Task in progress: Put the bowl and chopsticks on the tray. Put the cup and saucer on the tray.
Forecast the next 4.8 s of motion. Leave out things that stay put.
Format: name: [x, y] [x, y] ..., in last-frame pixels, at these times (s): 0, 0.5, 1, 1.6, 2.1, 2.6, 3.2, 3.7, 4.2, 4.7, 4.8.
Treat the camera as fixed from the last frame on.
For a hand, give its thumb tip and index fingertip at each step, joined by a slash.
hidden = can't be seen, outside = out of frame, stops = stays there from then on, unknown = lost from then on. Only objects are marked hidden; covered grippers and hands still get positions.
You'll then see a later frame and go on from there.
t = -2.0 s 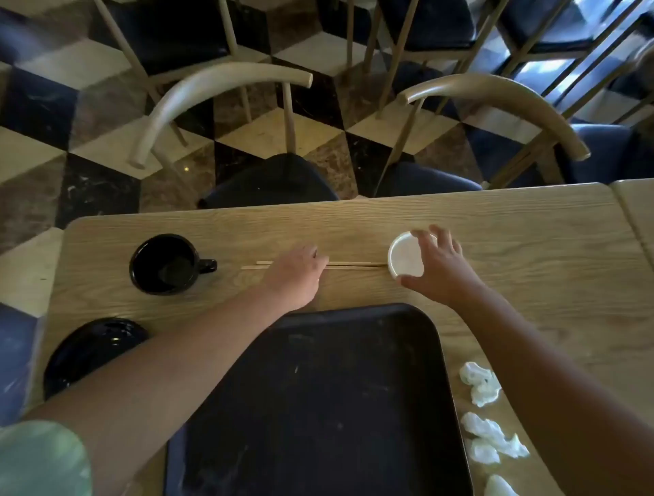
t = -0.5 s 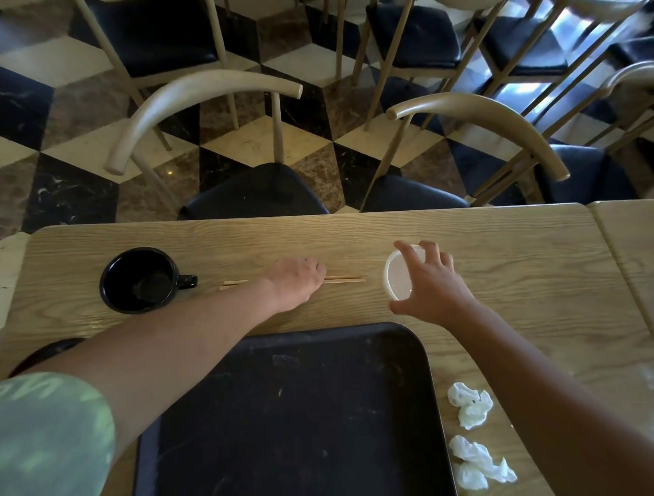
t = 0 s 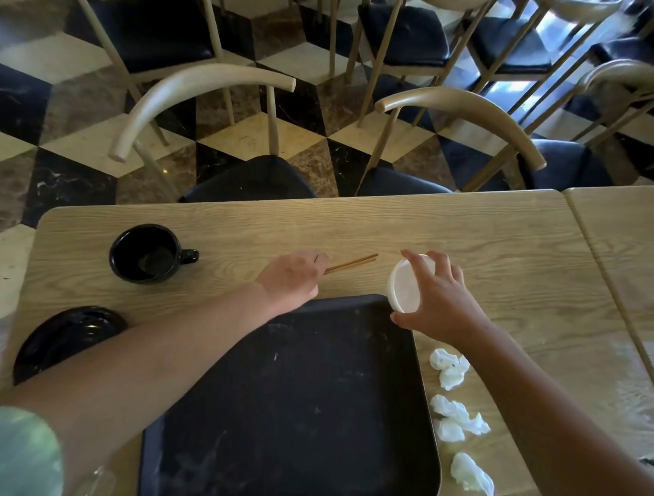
white bowl: [416, 285] [404, 350] [384, 339] [385, 330] [383, 328] [381, 326] [387, 328] stops
pair of wooden chopsticks: [317, 272] [287, 346] [280, 324] [281, 320] stops
left hand: [309, 278]/[315, 270] [297, 351]/[302, 335] [278, 329]/[292, 321] [285, 324]/[298, 318] [276, 328]/[291, 316] [280, 319]/[288, 315] [289, 328]/[284, 311] [276, 425]/[263, 403] outside [6, 457]/[1, 472] [14, 431]/[18, 431]
right hand: [390, 319]/[405, 248] [380, 385]/[394, 309] [359, 373]/[373, 302] [364, 364]/[373, 294] [363, 361]/[369, 293] [355, 359]/[371, 293] [353, 364]/[374, 287] [406, 410]/[408, 377] [343, 448]/[349, 437] [228, 346]/[234, 353] [222, 313]/[225, 321]

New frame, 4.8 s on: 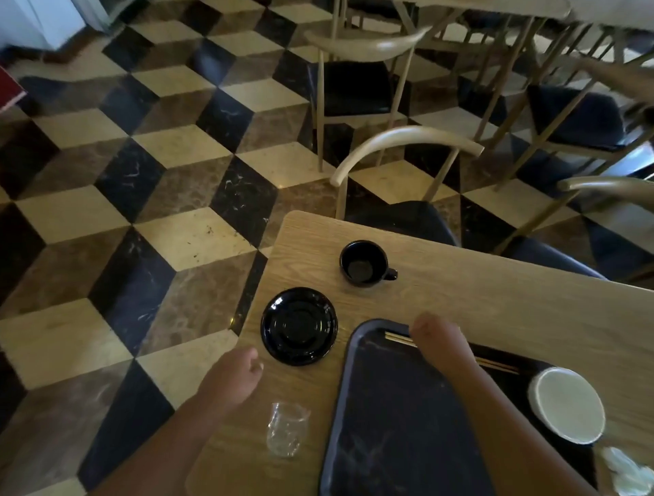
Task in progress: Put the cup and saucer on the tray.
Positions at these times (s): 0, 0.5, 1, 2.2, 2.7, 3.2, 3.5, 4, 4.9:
black cup: [364, 263] [364, 262] [365, 264] [490, 397] [441, 386] [413, 378] [408, 376] [405, 374] [407, 379]
black saucer: [299, 326] [299, 324] [303, 325] [405, 403] [396, 385] [398, 384] [399, 383] [395, 379] [401, 385]
left hand: [260, 361]/[259, 362] [266, 336]/[265, 339] [273, 341]/[278, 337] [365, 409]/[370, 411] [361, 373]/[359, 371] [359, 373]/[362, 376] [358, 372]/[364, 375] [356, 370]/[355, 367] [356, 415]/[362, 411]
right hand: [417, 329]/[416, 336] [381, 271]/[382, 279] [383, 275]/[383, 288] [506, 413]/[503, 428] [461, 400]/[459, 417] [435, 389]/[435, 404] [429, 388]/[432, 401] [424, 383]/[432, 398] [457, 424]/[454, 404]

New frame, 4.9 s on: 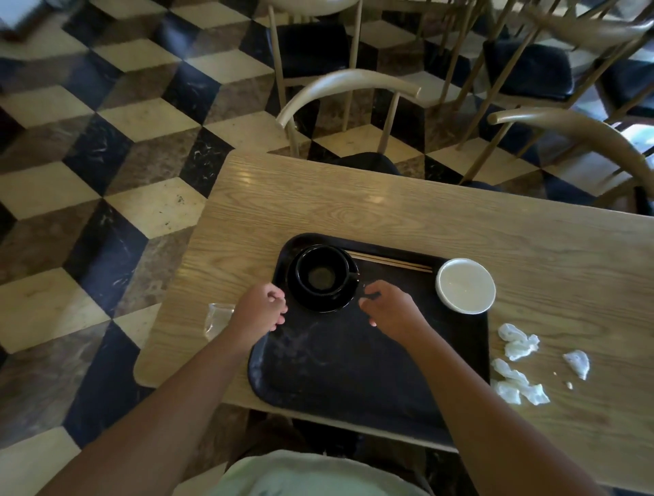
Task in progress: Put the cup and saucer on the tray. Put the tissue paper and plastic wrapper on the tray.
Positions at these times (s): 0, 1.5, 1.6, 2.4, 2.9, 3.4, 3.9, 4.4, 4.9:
clear plastic wrapper: [219, 321] [228, 322] [227, 324] [269, 328] [281, 328] [287, 337] stops
crumpled white tissue: [518, 341] [518, 341] [518, 341] [518, 341] [517, 337] [469, 342] [467, 353] stops
crumpled white tissue: [517, 385] [517, 385] [517, 385] [502, 388] [500, 350] [461, 358] [466, 379] [469, 398] [462, 378]
crumpled white tissue: hidden [508, 432] [510, 433] hidden hidden hidden [446, 385] [444, 398] [458, 422]
left hand: [276, 299]/[283, 298] [244, 334]/[215, 314] [245, 336]/[213, 311] [288, 339]/[257, 301] [301, 339]/[270, 303] [304, 356]/[276, 312] [301, 361]/[274, 316] [373, 362]/[376, 349] [397, 352]/[401, 327]
right hand: [361, 300]/[364, 289] [500, 439]/[501, 426] [505, 436]/[502, 424] [498, 395]/[500, 378] [505, 363]/[504, 339] [466, 364]/[463, 341] [455, 398]/[449, 381] [465, 416]/[455, 383] [478, 394]/[475, 375]

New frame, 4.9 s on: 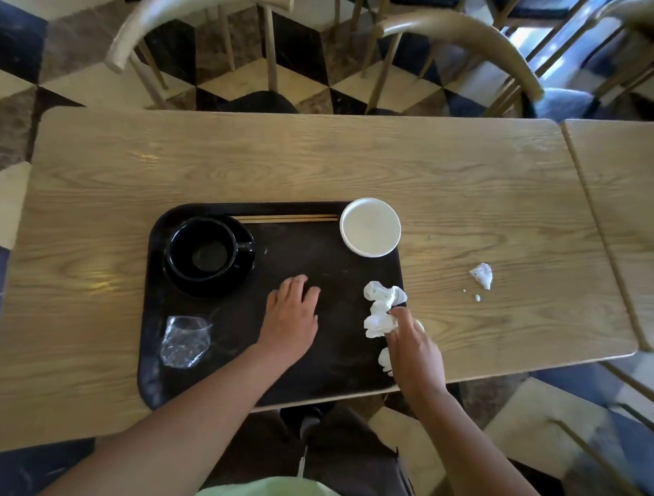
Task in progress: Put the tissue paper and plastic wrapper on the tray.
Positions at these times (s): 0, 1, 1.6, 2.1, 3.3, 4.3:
crumpled white tissue: [381, 323] [372, 322] [488, 274] [465, 264] [502, 280] [480, 322]
left hand: [314, 315]/[315, 288] [352, 279]/[329, 252] [348, 281]/[326, 254] stops
right hand: [397, 335]/[392, 318] [380, 338]/[377, 323] [482, 276]/[485, 266] [473, 273]/[471, 265] [515, 286]/[508, 279] [496, 327]/[489, 326]

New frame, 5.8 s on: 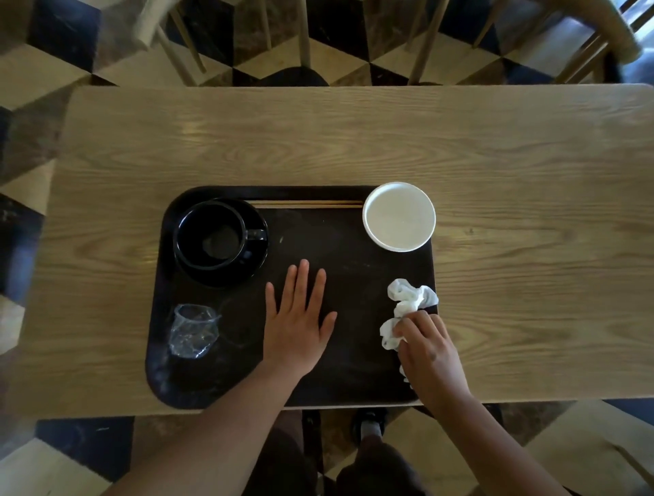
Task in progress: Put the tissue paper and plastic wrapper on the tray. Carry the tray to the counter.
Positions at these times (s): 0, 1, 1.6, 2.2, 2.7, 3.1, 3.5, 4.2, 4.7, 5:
white bowl: [399, 217] [399, 217] [399, 217] [399, 217] [419, 186] [479, 92] outside outside [52, 212] outside
pair of wooden chopsticks: [296, 205] [296, 205] [296, 205] [296, 205] [297, 174] [292, 84] outside [176, 57] outside outside
black cup: [213, 236] [213, 236] [213, 236] [213, 236] [203, 204] [139, 115] [14, 25] outside outside outside
black saucer: [223, 248] [223, 248] [223, 248] [223, 248] [211, 222] [162, 151] [66, 87] outside outside outside
clear plastic wrapper: [194, 330] [194, 330] [194, 330] [194, 330] [170, 316] [87, 293] outside outside outside outside
crumpled white tissue: [412, 297] [412, 297] [412, 297] [412, 297] [422, 280] [477, 242] [531, 221] [560, 244] [308, 437] outside
crumpled white tissue: [394, 332] [399, 339] [399, 339] [399, 339] [419, 329] [482, 321] [545, 358] outside outside outside
crumpled white tissue: [406, 374] [406, 374] [406, 374] [406, 374] [441, 369] [509, 381] [583, 444] outside outside outside
dark rectangular tray: [294, 294] [294, 294] [294, 294] [294, 294] [291, 280] [285, 254] [244, 241] [259, 363] outside outside
left hand: [331, 310]/[316, 271] [254, 288]/[264, 268] [122, 302]/[118, 294] [169, 274]/[167, 295] [142, 247]/[139, 276] [70, 195]/[63, 223] outside outside outside outside
right hand: [406, 345]/[398, 337] [392, 311]/[381, 305] [473, 308]/[473, 307] [426, 283]/[432, 293] [447, 261]/[454, 283] [507, 214]/[514, 238] [577, 184]/[592, 221] [583, 182]/[596, 209] [324, 273]/[340, 296] [21, 382]/[44, 402]

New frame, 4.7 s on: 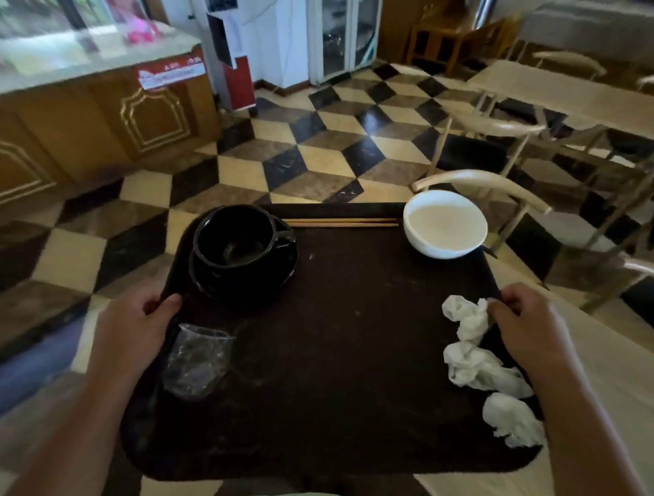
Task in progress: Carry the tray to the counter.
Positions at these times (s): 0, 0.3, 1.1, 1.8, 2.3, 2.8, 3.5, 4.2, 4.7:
white bowl: [445, 224] [317, 197] [25, 156] outside outside outside outside outside outside
pair of wooden chopsticks: [329, 222] [218, 220] outside outside outside outside outside outside outside
black cup: [236, 240] [115, 262] outside outside outside outside outside outside outside
black saucer: [243, 264] [131, 282] outside outside outside outside outside outside outside
clear plastic wrapper: [197, 361] [93, 398] outside outside outside outside outside outside outside
crumpled white tissue: [467, 317] [357, 274] [112, 215] [51, 172] [15, 139] outside outside outside outside
crumpled white tissue: [482, 370] [356, 311] [70, 223] [16, 165] outside outside outside outside outside
crumpled white tissue: [513, 419] [387, 343] [111, 240] [55, 178] [19, 139] outside outside outside outside
dark rectangular tray: [332, 333] [237, 327] [0, 296] outside outside outside outside outside outside
left hand: [178, 296]/[169, 320] [52, 335]/[52, 355] outside outside outside outside outside outside outside
right hand: [486, 300]/[489, 309] [367, 254]/[371, 262] [117, 195]/[121, 198] [54, 156]/[58, 158] [15, 124]/[20, 126] outside outside outside outside

